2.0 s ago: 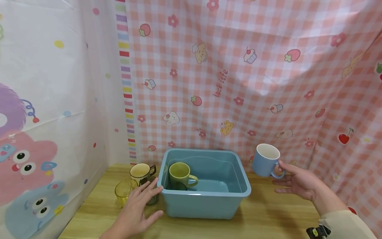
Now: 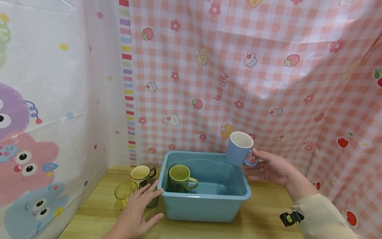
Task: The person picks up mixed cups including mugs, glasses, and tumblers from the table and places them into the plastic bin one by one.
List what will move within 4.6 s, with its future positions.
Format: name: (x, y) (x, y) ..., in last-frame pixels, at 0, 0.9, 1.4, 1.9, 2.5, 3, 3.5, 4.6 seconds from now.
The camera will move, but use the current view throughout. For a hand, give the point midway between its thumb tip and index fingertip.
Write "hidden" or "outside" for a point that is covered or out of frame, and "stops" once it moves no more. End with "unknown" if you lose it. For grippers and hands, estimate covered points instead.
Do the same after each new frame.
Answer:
light blue mug with white interior: (239, 149) (221, 149) (215, 154) (212, 159) (208, 164) (207, 169) (205, 172) (205, 178)
right hand: (247, 153) (230, 152) (224, 156) (221, 160) (218, 164) (215, 167) (213, 170) (212, 176)

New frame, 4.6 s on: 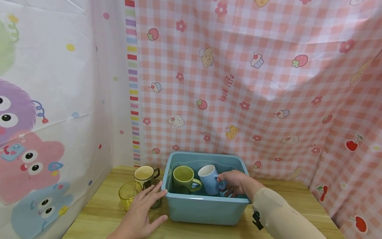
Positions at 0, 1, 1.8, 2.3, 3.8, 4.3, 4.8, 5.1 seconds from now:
right hand: (216, 177) (217, 182) (221, 187) (218, 185) (212, 182) (214, 181) (212, 177) (212, 172)

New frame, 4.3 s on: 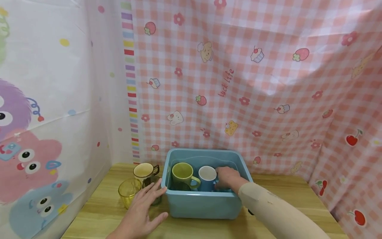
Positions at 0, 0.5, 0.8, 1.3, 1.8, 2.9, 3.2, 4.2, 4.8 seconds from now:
left hand: (167, 196) (168, 196) (168, 196) (168, 196) (168, 197) (168, 196) (168, 196) (168, 197) (143, 194)
right hand: (214, 177) (212, 173) (212, 169) (219, 163) (239, 168) (254, 190) (252, 192) (246, 187) (248, 187)

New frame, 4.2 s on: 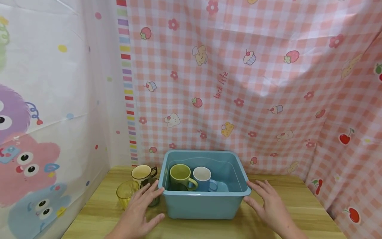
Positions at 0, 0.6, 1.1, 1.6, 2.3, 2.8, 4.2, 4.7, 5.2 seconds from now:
yellow transparent glass cup: (127, 195) (127, 195) (127, 195) (128, 196) (128, 196) (128, 195) (128, 196) (126, 193) (122, 184)
left hand: (165, 197) (141, 195) (131, 193) (130, 189) (131, 185) (133, 184) (132, 184) (130, 182) (128, 175)

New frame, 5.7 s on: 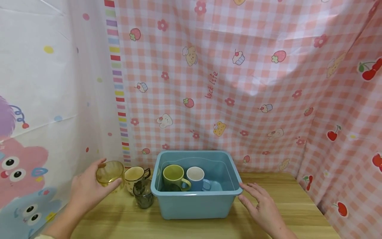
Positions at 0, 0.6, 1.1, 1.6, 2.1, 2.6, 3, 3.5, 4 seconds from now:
yellow transparent glass cup: (111, 177) (116, 168) (128, 162) (140, 159) (150, 159) (161, 161) (165, 163) (169, 165) (174, 168)
left hand: (117, 167) (121, 159) (133, 153) (144, 151) (154, 151) (165, 154) (169, 155) (174, 157) (177, 160)

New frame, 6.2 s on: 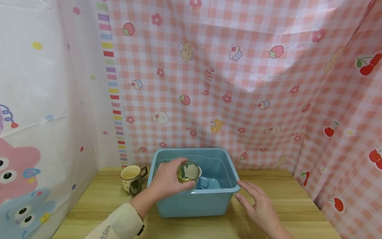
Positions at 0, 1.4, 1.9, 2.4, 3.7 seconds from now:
yellow transparent glass cup: (189, 176) (193, 178) (193, 179) (193, 182) (193, 185)
left hand: (190, 168) (196, 172) (195, 173) (196, 176) (192, 183)

